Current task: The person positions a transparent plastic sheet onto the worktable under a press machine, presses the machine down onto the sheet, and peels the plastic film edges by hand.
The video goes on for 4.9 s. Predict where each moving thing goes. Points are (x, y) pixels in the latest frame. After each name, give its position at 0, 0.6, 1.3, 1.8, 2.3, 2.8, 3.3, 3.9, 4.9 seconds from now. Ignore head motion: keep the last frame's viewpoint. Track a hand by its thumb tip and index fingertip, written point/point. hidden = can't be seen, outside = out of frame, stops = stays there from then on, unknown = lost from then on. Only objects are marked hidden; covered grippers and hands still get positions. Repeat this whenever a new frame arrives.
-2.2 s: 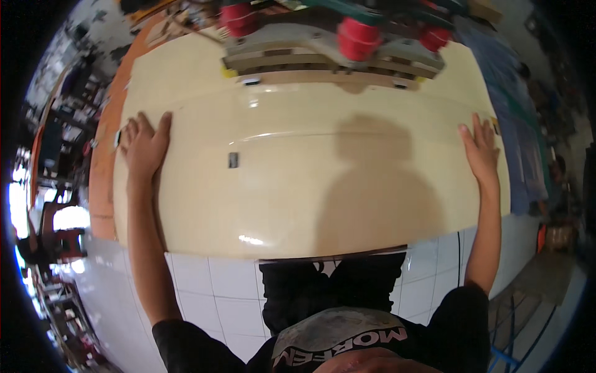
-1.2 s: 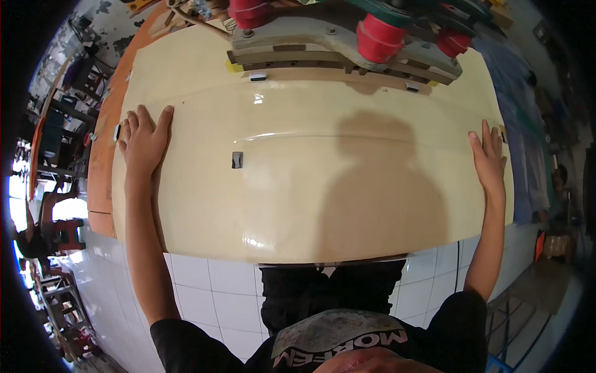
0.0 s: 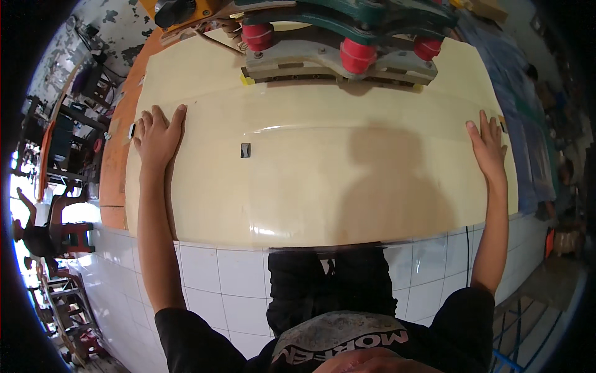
transparent plastic sheet: hidden hidden hidden (536, 152) (524, 158) (434, 209) (354, 203) (340, 190) (332, 182)
left hand: (183, 109)/(153, 107) outside outside (215, 178)/(214, 203) (233, 176)/(229, 199) (229, 173)/(235, 190) (223, 103)/(217, 120) (246, 116)/(238, 114) (245, 111)/(242, 105)

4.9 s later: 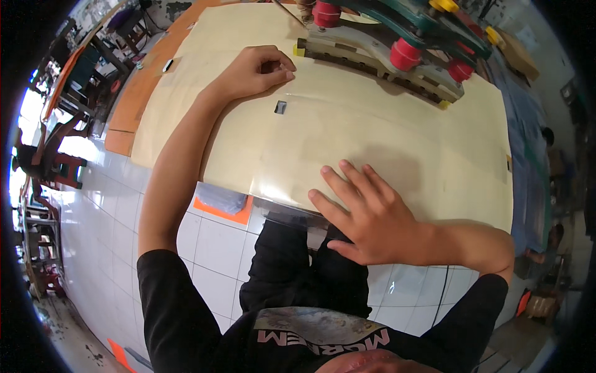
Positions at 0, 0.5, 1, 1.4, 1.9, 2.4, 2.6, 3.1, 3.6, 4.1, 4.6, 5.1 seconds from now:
transparent plastic sheet: (354, 159) (349, 147) (348, 147) (351, 149) (353, 150) (354, 152) (354, 152) (353, 145) stops
right hand: (338, 245)/(318, 196) (338, 244)/(320, 195) (333, 243)/(320, 195) (333, 241)/(323, 197) (341, 229)/(335, 207) (357, 233)/(351, 213) (356, 228)/(355, 206) (342, 244)/(329, 195) (338, 239)/(327, 197) (346, 225)/(342, 202) (341, 242)/(329, 199) (340, 237)/(321, 198)

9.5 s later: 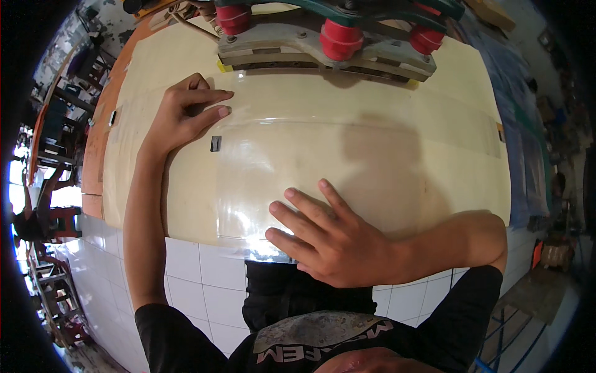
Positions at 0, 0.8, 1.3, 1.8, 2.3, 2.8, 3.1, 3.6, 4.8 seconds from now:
left hand: (223, 112)/(227, 95) (226, 111)/(230, 94) (227, 113)/(230, 95) (226, 114)/(229, 94) (229, 111)/(231, 94) (228, 111)/(231, 96) (213, 97)/(230, 82) (126, 148)/(125, 141) (127, 157)/(131, 149)
right hand: (301, 263)/(278, 235) (308, 265)/(282, 233) (309, 266)/(280, 234) (307, 264)/(281, 233) (309, 264)/(283, 231) (312, 273)/(282, 236) (358, 268)/(351, 226) (498, 176)/(491, 175) (509, 181)/(500, 180)

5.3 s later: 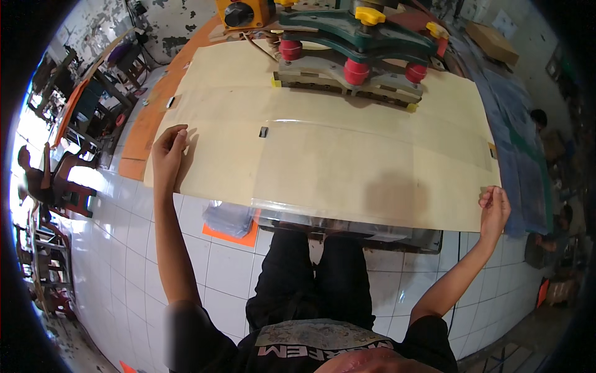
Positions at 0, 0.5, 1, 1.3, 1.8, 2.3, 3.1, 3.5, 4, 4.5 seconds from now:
long clear plastic strip: (343, 112) (343, 112) (343, 112) (343, 112) (343, 112) (343, 112) (339, 105) (358, 143) hidden hidden
right hand: (498, 187)/(490, 188) (498, 186)/(490, 187) (497, 186)/(489, 187) (498, 185)/(490, 187) (497, 185)/(489, 187) (490, 157)/(497, 158) (471, 147)/(473, 144) (497, 270)/(504, 252) (486, 155)/(500, 140) (406, 148)/(419, 127)

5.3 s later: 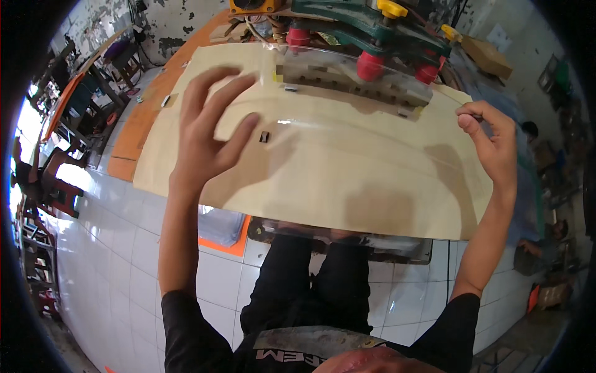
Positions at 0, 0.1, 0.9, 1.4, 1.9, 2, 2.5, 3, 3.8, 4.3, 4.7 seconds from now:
transparent plastic sheet: (352, 140) (356, 133) (377, 151) (367, 142) (354, 137) (361, 153) (352, 137) (359, 155) (340, 160) (345, 158) (351, 154)
left hand: (252, 112)/(252, 78) (295, 92)/(301, 45) (310, 101)/(303, 98) (308, 88)/(304, 91) (301, 88)/(306, 89) (302, 88)/(307, 89) (303, 90)/(306, 89) (267, 74)/(268, 72) (243, 63)/(242, 63) (249, 58)/(247, 62) (255, 64)/(256, 63)
right hand: (463, 120)/(464, 117) (460, 118)/(461, 115) (461, 133)/(459, 135) (470, 134)/(468, 137) (470, 133)/(467, 137) unknown

